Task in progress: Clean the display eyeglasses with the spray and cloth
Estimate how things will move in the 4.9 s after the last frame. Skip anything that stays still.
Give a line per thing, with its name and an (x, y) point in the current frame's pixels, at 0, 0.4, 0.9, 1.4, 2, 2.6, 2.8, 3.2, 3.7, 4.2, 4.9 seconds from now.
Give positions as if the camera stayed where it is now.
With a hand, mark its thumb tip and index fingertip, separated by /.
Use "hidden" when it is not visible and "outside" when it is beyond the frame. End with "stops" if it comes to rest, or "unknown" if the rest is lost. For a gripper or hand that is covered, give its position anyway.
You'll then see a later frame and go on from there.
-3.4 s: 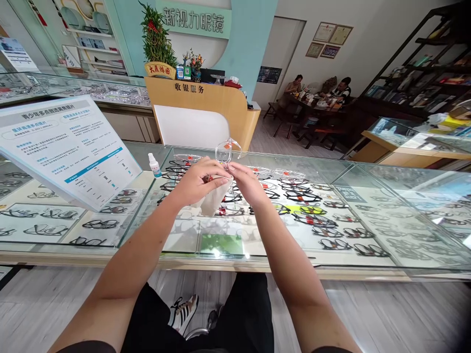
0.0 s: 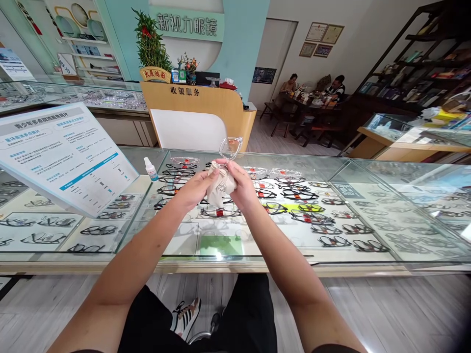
clear-framed eyeglasses: (227, 159) (228, 158) (225, 160) (225, 161) (227, 158) (226, 159) (225, 159) (226, 159) (225, 159) (226, 159) (213, 167)
beige cleaning cloth: (219, 184) (218, 182) (217, 184) (216, 187) (223, 185) (222, 184) (218, 186) (223, 185) (221, 184) (220, 186) (207, 173)
left hand: (223, 169)/(222, 183) (232, 182)/(224, 175) (230, 182)/(222, 178) (224, 168)/(220, 174) (232, 186)/(226, 181) (233, 181)/(223, 176) (227, 172)/(222, 174) (226, 172)/(228, 174) (234, 183)/(227, 173) (217, 165)/(222, 173) (204, 155)/(209, 167)
right hand: (227, 162)/(216, 162) (226, 163)/(216, 161) (225, 164)/(215, 162) (223, 166)/(210, 167) (229, 159)/(217, 164) (226, 162)/(213, 166) (224, 164)/(211, 167) (228, 161)/(217, 164) (226, 162)/(214, 165) (227, 163)/(216, 165) (217, 171)/(212, 186)

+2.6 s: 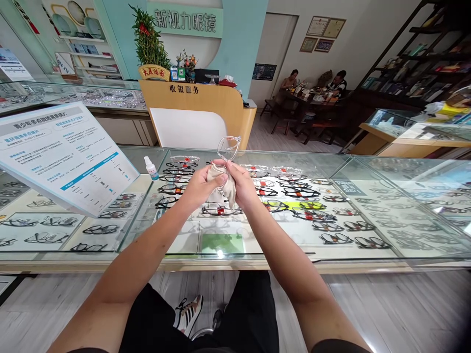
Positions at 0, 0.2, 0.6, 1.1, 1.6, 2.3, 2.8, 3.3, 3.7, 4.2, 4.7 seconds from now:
clear-framed eyeglasses: (227, 157) (226, 157) (226, 157) (225, 157) (227, 157) (214, 165) (215, 164) (212, 166) (210, 167) (214, 169) (212, 171)
beige cleaning cloth: (222, 182) (219, 184) (223, 183) (221, 183) (220, 185) (207, 171) (208, 169) (207, 171) (207, 175) (210, 176) (208, 181)
left hand: (234, 179)/(224, 174) (227, 170)/(222, 172) (226, 171)/(229, 172) (235, 181)/(228, 171) (217, 163)/(223, 171) (204, 153)/(209, 166) (218, 172)/(213, 169) (222, 171)/(212, 169) (217, 162)/(208, 168) (215, 172)/(210, 169) (212, 167)/(207, 170)
right hand: (227, 160)/(214, 164) (225, 162)/(211, 165) (229, 159)/(218, 163) (226, 160)/(215, 163) (227, 161)/(216, 163) (218, 169)/(213, 184) (219, 170)/(215, 183) (217, 172)/(212, 186) (213, 174)/(211, 190) (217, 172)/(215, 187) (217, 172)/(214, 188)

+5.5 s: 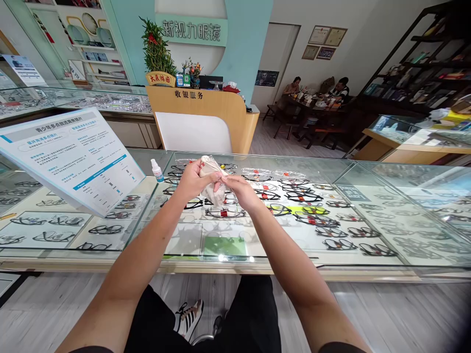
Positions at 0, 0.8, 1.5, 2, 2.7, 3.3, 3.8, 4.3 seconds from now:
clear-framed eyeglasses: (215, 174) (214, 173) (226, 164) (224, 173) (232, 153) (237, 98) stops
beige cleaning cloth: (212, 179) (209, 179) (189, 172) (201, 176) (192, 157) (180, 122) (183, 115) (186, 120)
left hand: (225, 174)/(215, 172) (211, 157)/(204, 172) (189, 152)/(189, 165) (228, 185)/(219, 155) (228, 160)/(198, 124) (230, 115)/(181, 77) (225, 118)/(197, 80) (226, 114)/(201, 78)
right hand: (219, 175)/(216, 191) (217, 176)/(212, 192) (234, 162)/(221, 176) (233, 173)/(231, 194) (265, 142)/(258, 131) (258, 122)/(295, 59) (258, 120)/(276, 70) (252, 117)/(265, 83)

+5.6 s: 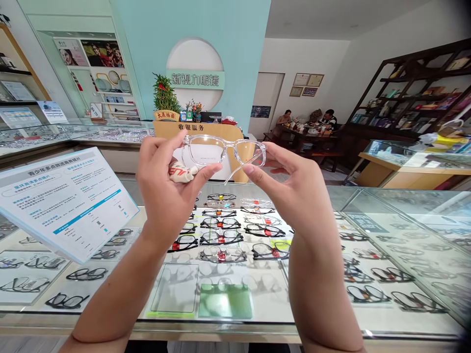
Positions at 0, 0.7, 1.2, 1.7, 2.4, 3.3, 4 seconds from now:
clear-framed eyeglasses: (224, 153) (223, 153) (220, 155) (223, 151) (228, 146) (234, 145) (235, 145)

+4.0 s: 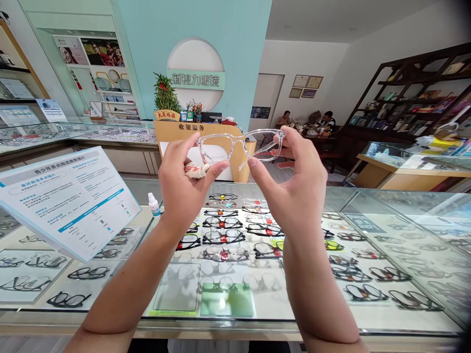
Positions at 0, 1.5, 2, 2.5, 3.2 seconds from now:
clear-framed eyeglasses: (241, 146) (233, 147) (236, 147) (236, 150) (241, 175)
beige cleaning cloth: (195, 171) (190, 170) (192, 171) (195, 174) (200, 180)
left hand: (229, 165)/(203, 134) (231, 165)/(183, 115) (225, 174)/(185, 121) (233, 167)/(190, 116) (235, 194)/(226, 135)
right hand: (251, 163)/(274, 125) (289, 143)/(265, 125) (292, 142)/(265, 123) (284, 143)/(262, 139) (243, 172)/(242, 182)

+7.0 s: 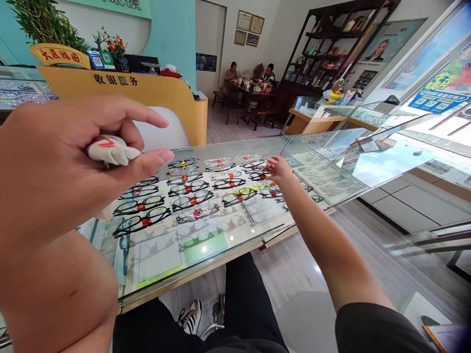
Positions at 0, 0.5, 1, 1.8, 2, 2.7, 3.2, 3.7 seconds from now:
beige cleaning cloth: hidden (135, 158) (151, 192) (169, 188) (166, 183) (164, 180) (154, 176) (144, 172)
black-framed eyeglasses: (261, 176) (259, 151) (192, 161) (187, 174) (184, 173) stops
right hand: (270, 157)/(270, 160) (276, 129)/(277, 136) (210, 133)/(215, 155) (204, 150)/(206, 172) (203, 151)/(208, 169) (187, 170)/(190, 172) stops

